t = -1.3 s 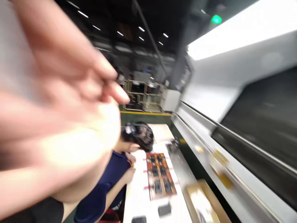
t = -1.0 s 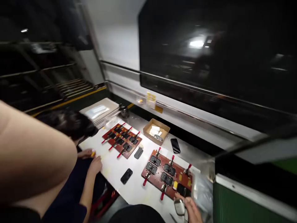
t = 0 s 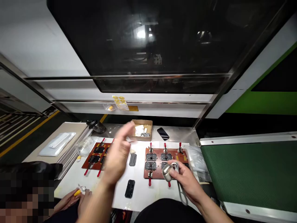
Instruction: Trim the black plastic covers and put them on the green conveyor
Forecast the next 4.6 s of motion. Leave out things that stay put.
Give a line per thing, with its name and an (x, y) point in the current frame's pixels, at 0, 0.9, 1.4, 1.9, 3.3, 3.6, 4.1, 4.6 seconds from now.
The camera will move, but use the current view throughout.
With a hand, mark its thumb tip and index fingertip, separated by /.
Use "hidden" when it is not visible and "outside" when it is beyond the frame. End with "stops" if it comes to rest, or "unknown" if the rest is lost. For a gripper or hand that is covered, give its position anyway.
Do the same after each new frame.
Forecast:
grey earbud case with strap: (169, 172) (160, 190) (153, 188) (154, 188) hidden hidden hidden (168, 197)
small white earbud: hidden hidden hidden hidden (169, 178) (169, 180) (173, 185) (175, 188)
right hand: (170, 171)/(168, 164) (161, 180)/(159, 179) (67, 211)/(74, 203) (173, 180)/(165, 177) (171, 180)/(169, 176) (171, 183)/(168, 176) (173, 185)/(172, 185) (175, 185)/(176, 189)

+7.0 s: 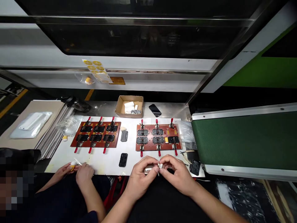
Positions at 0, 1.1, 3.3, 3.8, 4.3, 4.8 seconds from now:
small white earbud: (161, 166) (158, 166) (128, 152) (149, 162) (152, 160) (152, 161)
small white rectangular packet: hidden hidden (138, 112) (157, 155) (158, 165) (158, 164)
left hand: (157, 167)/(158, 164) (159, 166)/(159, 166) (120, 149)/(124, 147) (148, 163)/(147, 162) (153, 163)/(151, 162) (154, 164)/(150, 164)
right hand: (160, 170)/(160, 165) (161, 172)/(160, 171) (139, 111)/(135, 108) (158, 161)/(154, 150) (159, 172)/(152, 158) (158, 170)/(153, 157)

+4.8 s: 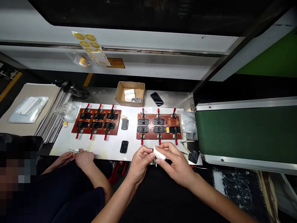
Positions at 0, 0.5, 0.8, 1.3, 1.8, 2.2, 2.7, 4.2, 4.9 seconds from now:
grey earbud case with strap: (152, 161) (153, 159) (153, 158) (152, 159) (150, 159) (147, 156) hidden (177, 164) (166, 162)
small white earbud: (153, 151) (153, 149) (153, 148) (153, 153) (159, 157) (156, 153) hidden hidden hidden
small white rectangular packet: (160, 154) (160, 154) (160, 154) (164, 155) (172, 144) (173, 141) (137, 94) stops
left hand: (154, 154)/(151, 154) (155, 152)/(151, 153) (154, 151)/(151, 152) (153, 156)/(150, 153) (159, 162)/(158, 156) (155, 157)/(155, 148) (70, 130)/(83, 135) (175, 157)/(173, 156) (164, 154)/(166, 149)
right hand: (158, 161)/(154, 147) (158, 158)/(153, 146) (159, 159)/(154, 147) (167, 166)/(161, 147) (174, 149)/(169, 137) (173, 140)/(170, 133) (132, 91)/(134, 88) (184, 161)/(177, 157) (173, 161)/(169, 154)

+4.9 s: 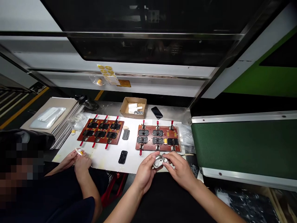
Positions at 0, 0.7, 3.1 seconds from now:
grey earbud case with strap: (158, 163) (153, 164) (144, 151)
left hand: (156, 155)/(159, 152) (152, 154)/(155, 152) (143, 143)/(147, 143)
right hand: (165, 163)/(162, 157) (154, 165)/(151, 160) unknown

